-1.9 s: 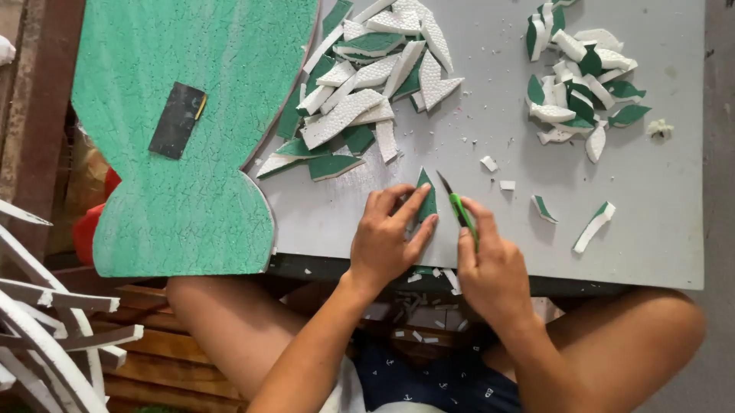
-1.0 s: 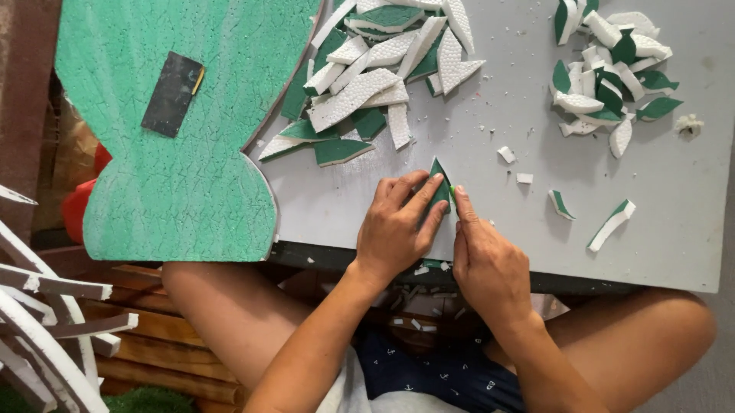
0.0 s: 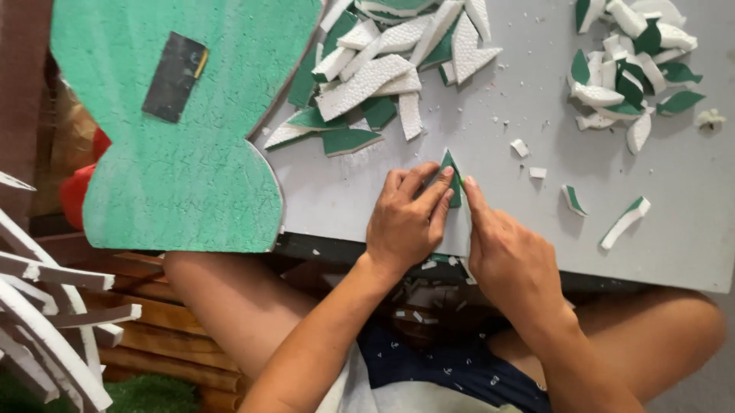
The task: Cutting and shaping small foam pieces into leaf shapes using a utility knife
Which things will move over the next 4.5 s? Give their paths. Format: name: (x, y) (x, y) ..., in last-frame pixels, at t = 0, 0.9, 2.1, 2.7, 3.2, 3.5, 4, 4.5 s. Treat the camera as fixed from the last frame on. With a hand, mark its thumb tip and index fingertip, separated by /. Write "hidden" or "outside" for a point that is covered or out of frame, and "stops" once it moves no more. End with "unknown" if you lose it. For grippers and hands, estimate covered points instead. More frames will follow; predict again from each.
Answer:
green utility knife: (463, 184) (510, 149) (518, 178) (500, 170) (516, 161) (502, 165) stops
green and white foam leaf piece: (451, 179) (456, 164) (480, 137) stops
left hand: (449, 192)/(453, 170) (462, 187)/(454, 138) (478, 147)/(474, 122) (480, 149)/(475, 127) stops
right hand: (482, 223)/(465, 179) (497, 158)/(503, 150) (512, 204)/(525, 159) (501, 196)/(503, 156) (519, 193)/(525, 145) (505, 198)/(511, 154) (502, 197)/(504, 156) (501, 191)/(505, 152)

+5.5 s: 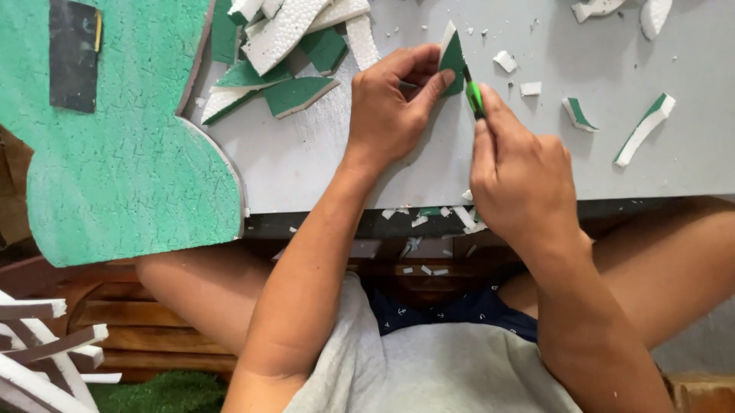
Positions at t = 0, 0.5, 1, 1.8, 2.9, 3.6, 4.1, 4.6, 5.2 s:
green utility knife: (474, 98) (474, 110) (469, 107) (541, 121) (504, 147) (471, 132) (465, 121) stops
green and white foam leaf piece: (451, 60) (453, 60) (454, 58) (451, 56) (437, 90) stops
left hand: (453, 75)/(445, 51) (452, 77)/(445, 52) (452, 74)/(449, 56) (440, 69)/(441, 32) (431, 88)/(429, 53) (440, 90)/(429, 52) (439, 88)/(432, 54) (439, 87)/(430, 54) (438, 90)/(431, 60)
right hand: (483, 127)/(481, 85) (486, 132)/(475, 99) (484, 127)/(462, 97) (542, 153)/(543, 97) (505, 180)/(503, 122) (487, 171)/(474, 118) (484, 160)/(466, 110) stops

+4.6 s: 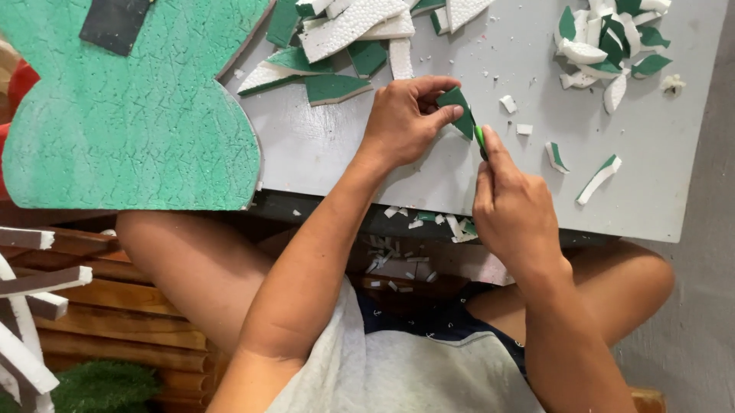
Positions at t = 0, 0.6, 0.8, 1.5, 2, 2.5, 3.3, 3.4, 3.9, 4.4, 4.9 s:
green utility knife: (480, 138) (479, 143) (482, 154) (478, 140) (479, 155) (485, 165) (490, 177) (490, 173) (479, 159) (480, 160) (477, 148)
left hand: (459, 108)/(456, 81) (458, 111)/(456, 86) (457, 111)/(456, 85) (462, 116)/(456, 93) (456, 115)/(453, 89) (455, 113)/(452, 88) (453, 110)/(452, 90) (455, 109)/(453, 94) (452, 110)/(457, 101) (453, 117)/(455, 114) (453, 116)/(454, 110)
right hand: (489, 170)/(480, 130) (489, 174)/(480, 132) (492, 186)/(485, 144) (485, 170)/(482, 129) (487, 189)/(480, 146) (490, 198)/(486, 153) (497, 169)/(476, 164) (498, 162)/(478, 153) (485, 161)/(479, 129) (486, 160)/(474, 132) (482, 151)/(472, 123)

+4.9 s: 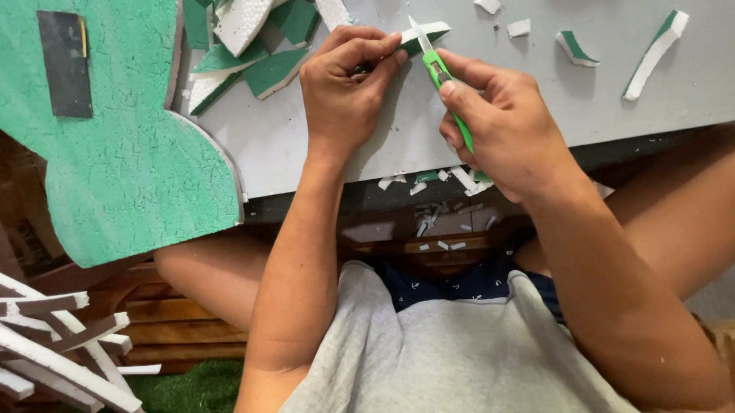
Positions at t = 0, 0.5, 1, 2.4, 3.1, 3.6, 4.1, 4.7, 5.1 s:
green utility knife: (442, 80) (434, 71) (434, 74) (413, 73) (427, 98) outside (621, 25) (416, 80) (414, 76)
green and white foam leaf piece: (420, 37) (415, 37) (416, 38) (413, 36) (407, 37) (396, 50) (414, 50) stops
left hand: (402, 50)/(400, 42) (390, 48)/(388, 33) (389, 50)/(393, 52) (384, 56)/(390, 52) (380, 51)/(385, 46) (378, 56)/(377, 22) (394, 57)/(381, 34) (386, 52)/(384, 34) (388, 52)/(386, 34)
right hand: (442, 84)/(432, 49) (434, 77)/(419, 43) (440, 93)/(431, 52) (420, 93)/(408, 56) (441, 121)/(423, 76) outside/(715, 40) outside (437, 121)/(418, 66) (436, 124)/(417, 61)

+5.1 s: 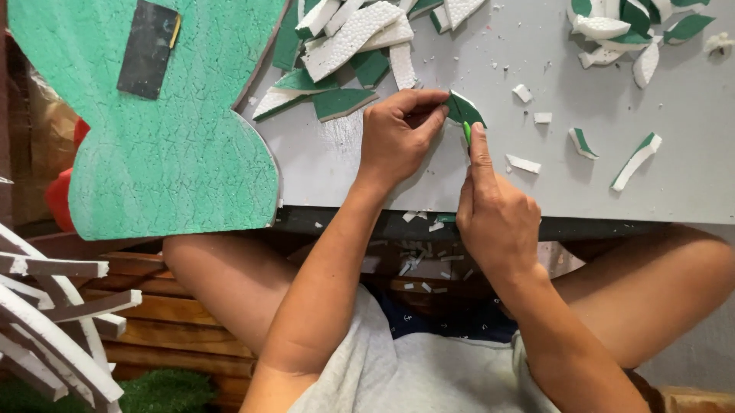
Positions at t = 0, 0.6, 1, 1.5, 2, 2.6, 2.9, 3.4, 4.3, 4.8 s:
green utility knife: (467, 132) (463, 122) (462, 118) (498, 95) (511, 78) (519, 151) (495, 137) (496, 137) (490, 124) (490, 129)
green and white foam leaf piece: (464, 109) (457, 106) (458, 108) (460, 111) (449, 107) (459, 108) (462, 109) (466, 111) stops
left hand: (445, 109)/(449, 95) (443, 111)/(448, 98) (445, 112)/(448, 97) (446, 110)/(447, 98) (450, 117)/(430, 84) (454, 117)/(455, 91) (453, 119)/(458, 98) (456, 120)/(465, 102) (458, 120)/(470, 106) (459, 120)/(471, 106)
right hand: (476, 173)/(474, 122) (474, 166)/(474, 118) (474, 162)/(474, 117) (476, 114)/(481, 86) (492, 89)/(488, 102) (522, 182)/(524, 139) (499, 163)/(497, 122) (506, 160)/(496, 125) (506, 137)/(483, 115) (508, 142)/(484, 121)

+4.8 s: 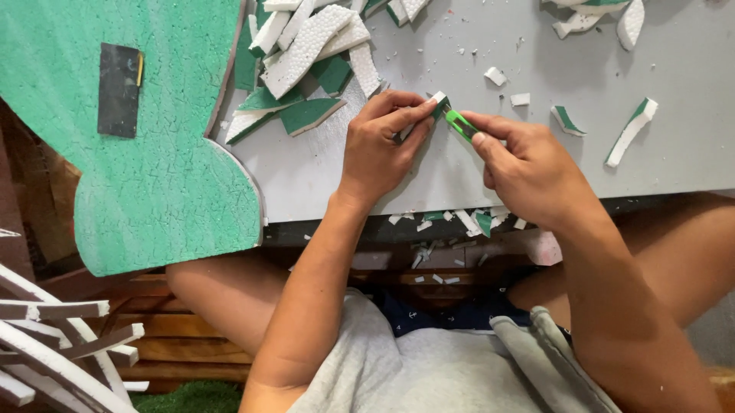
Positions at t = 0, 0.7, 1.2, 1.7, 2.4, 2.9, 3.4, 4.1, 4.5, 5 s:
green utility knife: (461, 124) (518, 122) (468, 92) (534, 96) (464, 144) (458, 129) (477, 182) (497, 97) (598, 104) outside
green and white foam leaf piece: (438, 106) (436, 108) (442, 122) (434, 125) (437, 114) (438, 113) (426, 114) (420, 121) (470, 110) outside
left hand: (429, 117)/(437, 102) (427, 119)/(436, 102) (437, 134)/(426, 85) (436, 135)/(427, 104) (426, 119)/(441, 105) (426, 118)/(441, 104) (429, 120)/(433, 91) (424, 134)/(404, 65) (476, 125)/(462, 61) (559, 111)/(549, 43)
right hand: (479, 136)/(455, 115) (527, 139)/(503, 130) (454, 116)/(455, 106) (505, 127)/(499, 138) (477, 187)/(466, 133) (472, 177)/(461, 120) (492, 222)/(490, 166) (494, 130)/(489, 140) (534, 124)/(542, 112) outside

